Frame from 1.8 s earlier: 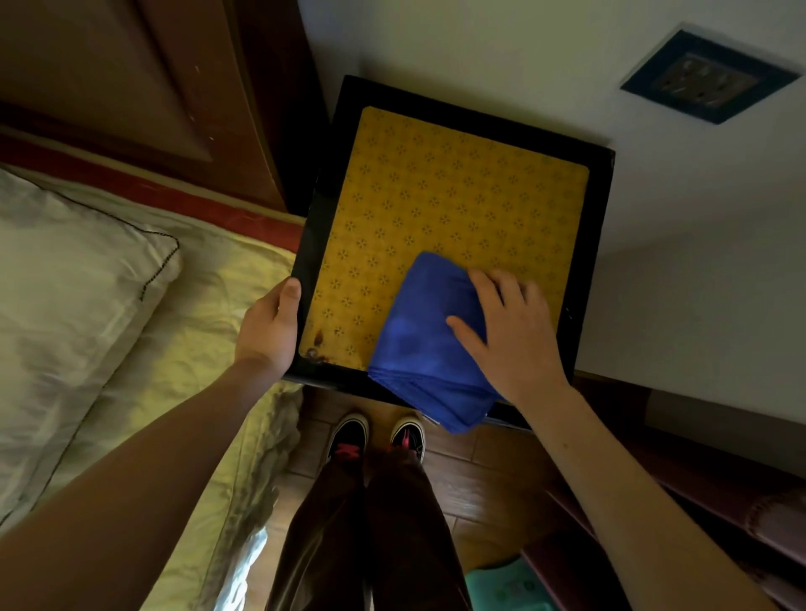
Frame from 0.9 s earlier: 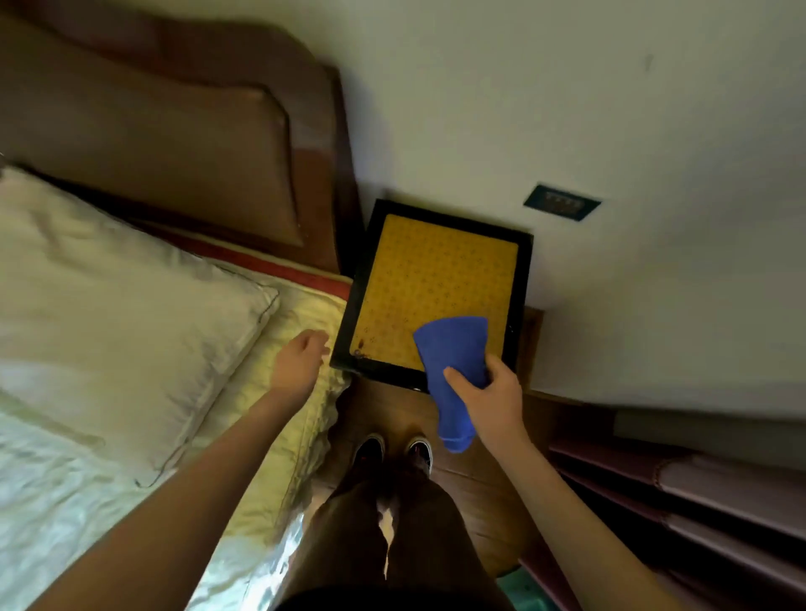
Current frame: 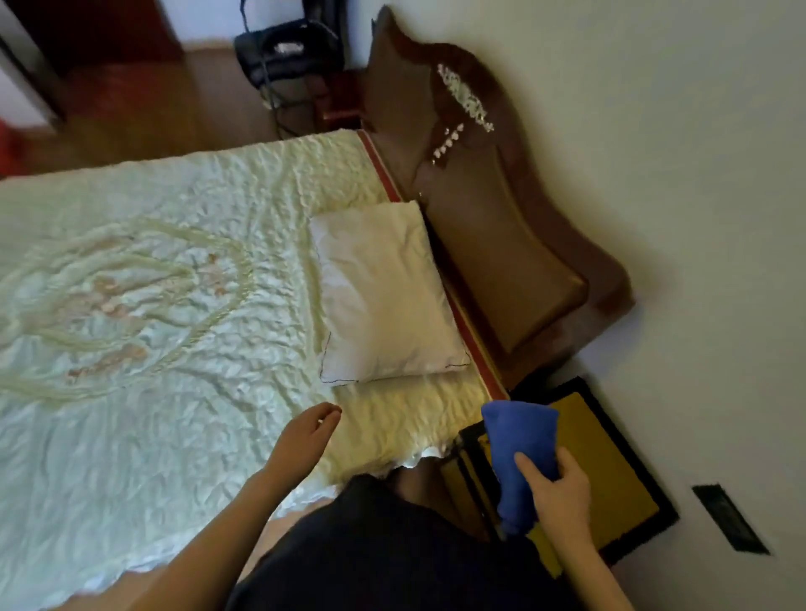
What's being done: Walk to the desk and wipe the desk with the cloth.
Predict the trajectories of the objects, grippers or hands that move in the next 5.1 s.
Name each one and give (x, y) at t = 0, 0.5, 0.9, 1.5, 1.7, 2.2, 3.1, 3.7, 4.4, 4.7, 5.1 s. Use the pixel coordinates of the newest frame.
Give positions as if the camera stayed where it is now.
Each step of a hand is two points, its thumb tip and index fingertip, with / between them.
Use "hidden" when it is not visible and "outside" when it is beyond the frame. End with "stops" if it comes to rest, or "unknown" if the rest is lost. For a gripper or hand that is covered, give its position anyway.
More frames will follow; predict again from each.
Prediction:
blue cloth: (519, 454) (360, 526) outside outside outside outside outside outside outside outside outside
left hand: (339, 412)/(348, 415) outside outside outside outside outside unknown
right hand: (514, 456)/(526, 447) (362, 536)/(368, 519) outside outside outside outside outside outside outside outside outside

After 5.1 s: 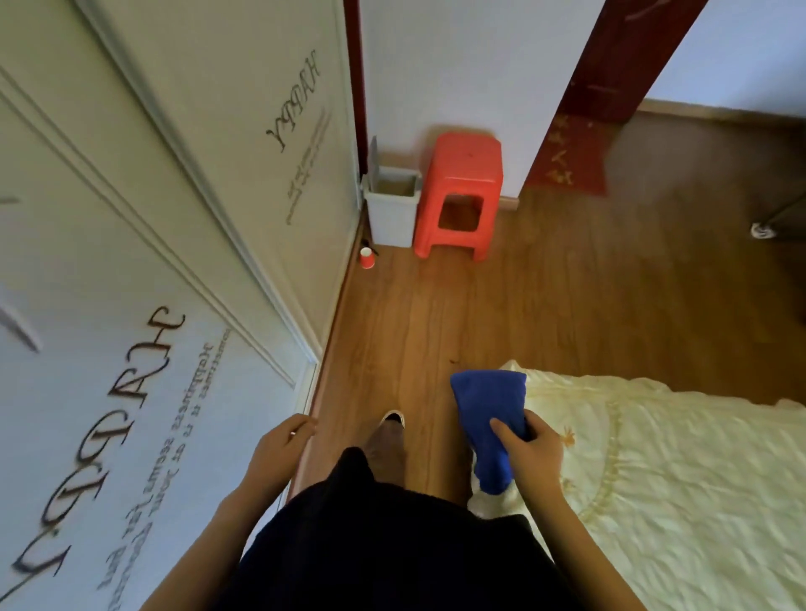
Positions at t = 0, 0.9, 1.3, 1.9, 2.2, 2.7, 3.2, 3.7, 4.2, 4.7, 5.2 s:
blue cloth: (489, 420) (589, 158) (632, 133) (745, 114) (804, 82) outside outside outside outside outside outside
left hand: (310, 427)/(322, 430) (457, 144)/(464, 146) (528, 102)/(531, 104) (659, 64)/(661, 70) (696, 50)/(697, 56) (781, 39)/(785, 42) outside outside outside outside outside
right hand: (493, 420)/(502, 422) (591, 161)/(595, 164) (634, 133)/(637, 142) (747, 112)/(747, 119) (804, 84)/outside outside outside outside outside outside outside

